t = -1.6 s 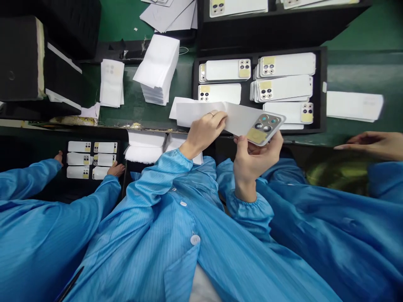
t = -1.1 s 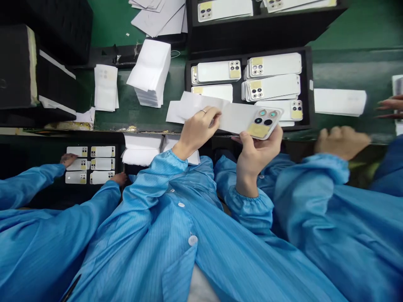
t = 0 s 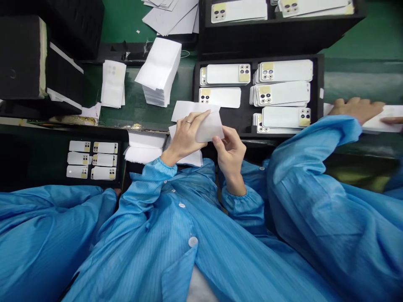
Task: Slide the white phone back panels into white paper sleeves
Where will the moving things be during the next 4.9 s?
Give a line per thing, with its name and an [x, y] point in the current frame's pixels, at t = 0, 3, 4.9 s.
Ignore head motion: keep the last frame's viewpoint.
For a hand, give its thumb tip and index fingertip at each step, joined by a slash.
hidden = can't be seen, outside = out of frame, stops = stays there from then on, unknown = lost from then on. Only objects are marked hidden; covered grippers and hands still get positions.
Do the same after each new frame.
white paper sleeve: [203, 126] [119, 90] [119, 90]
left hand: [210, 139]/[211, 113] [178, 102]/[180, 92] [85, 215]/[88, 169]
right hand: [213, 138]/[214, 127] [205, 135]/[203, 132] [205, 109]/[206, 93]

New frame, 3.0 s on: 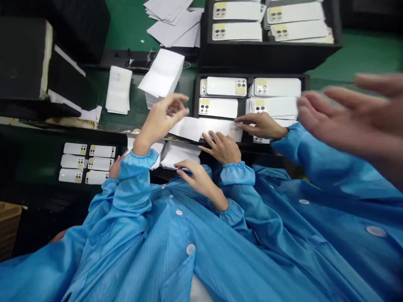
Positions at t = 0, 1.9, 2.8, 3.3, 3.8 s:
white paper sleeve: hidden [169, 150] [156, 152] [161, 139] [167, 125]
left hand: [182, 110]/[184, 101] [85, 224]/[90, 175] [149, 142]/[153, 136] unknown
right hand: [205, 142]/[203, 139] [204, 117]/[206, 102] unknown

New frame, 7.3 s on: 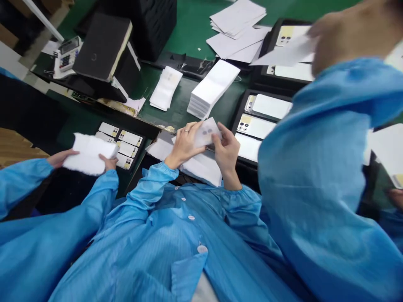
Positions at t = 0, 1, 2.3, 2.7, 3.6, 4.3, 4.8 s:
white paper sleeve: [201, 134] [169, 85] stops
white phone back panel: [203, 133] [168, 85] hidden hidden hidden hidden hidden
white phone back panel: hidden hidden [286, 132] [287, 142] [290, 168] [278, 163] [279, 169]
white paper sleeve: hidden [220, 78] [225, 71] [271, 74] [221, 131] [228, 133] [229, 134]
left hand: [203, 143]/[201, 121] [204, 67]/[200, 66] [233, 74]/[230, 58] [254, 96]/[276, 61] [234, 137]/[231, 143] [240, 144]/[237, 153] [241, 147]/[242, 153]

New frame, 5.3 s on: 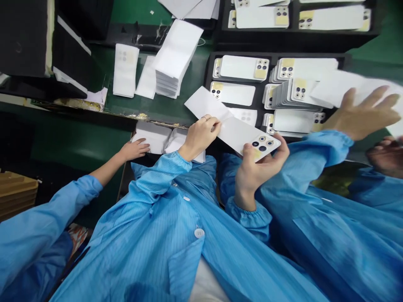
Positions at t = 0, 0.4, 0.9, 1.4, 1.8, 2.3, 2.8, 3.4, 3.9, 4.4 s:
white phone back panel: [247, 138] [241, 137] [235, 126] [234, 117] [240, 115] [240, 109] [240, 109] [240, 108] [230, 106] [235, 104]
white paper sleeve: [207, 107] [204, 105] [197, 98] [195, 99] [196, 99] [195, 98] [194, 102] [207, 106] [213, 103] [226, 102]
left hand: [218, 124]/[220, 128] [223, 125]/[226, 130] [194, 119]/[213, 108] [200, 115]/[213, 106] [206, 116]/[210, 110] [206, 112]/[209, 110] [202, 112]/[209, 108] [212, 123]/[216, 95] [206, 117]/[216, 97] [219, 119]/[238, 94]
right hand: [247, 144]/[274, 137] [241, 144]/[268, 135] [241, 134]/[257, 129] [241, 123]/[256, 117] [249, 118]/[261, 114] [251, 110]/[261, 105] [253, 106]/[263, 103] [250, 108]/[266, 98] [241, 104]/[249, 97] [267, 103]/[277, 89]

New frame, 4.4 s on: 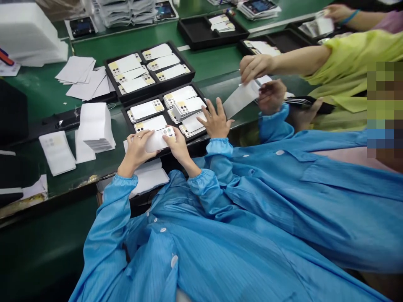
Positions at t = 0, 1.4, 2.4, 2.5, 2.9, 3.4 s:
white phone back panel: [154, 140] [93, 152] [60, 156] stops
white paper sleeve: [148, 142] [93, 152] [60, 156] stops
white paper sleeve: [94, 121] [94, 121] [97, 124] [99, 123] [78, 115] [119, 174]
left hand: [156, 151]/[155, 132] [106, 155]/[76, 154] [116, 126]/[101, 120] [117, 127]/[103, 121] [77, 127]/[85, 124] [117, 178]/[120, 178]
right hand: [169, 131]/[172, 121] [134, 150]/[132, 137] [158, 139]/[156, 138] [156, 141]/[155, 139] [146, 153]/[147, 146] [123, 164]/[128, 159]

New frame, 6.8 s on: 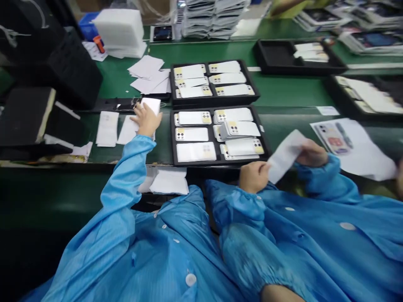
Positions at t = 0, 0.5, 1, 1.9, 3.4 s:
left hand: [161, 116]/[147, 104] [186, 127]/[178, 111] [168, 135]/[167, 132] [169, 137]/[171, 136] [161, 145]/[163, 142]
right hand: [249, 143]/[249, 149] [282, 157]/[282, 158] [199, 176]/[201, 186] [188, 185]/[188, 180] [214, 174]/[201, 162]

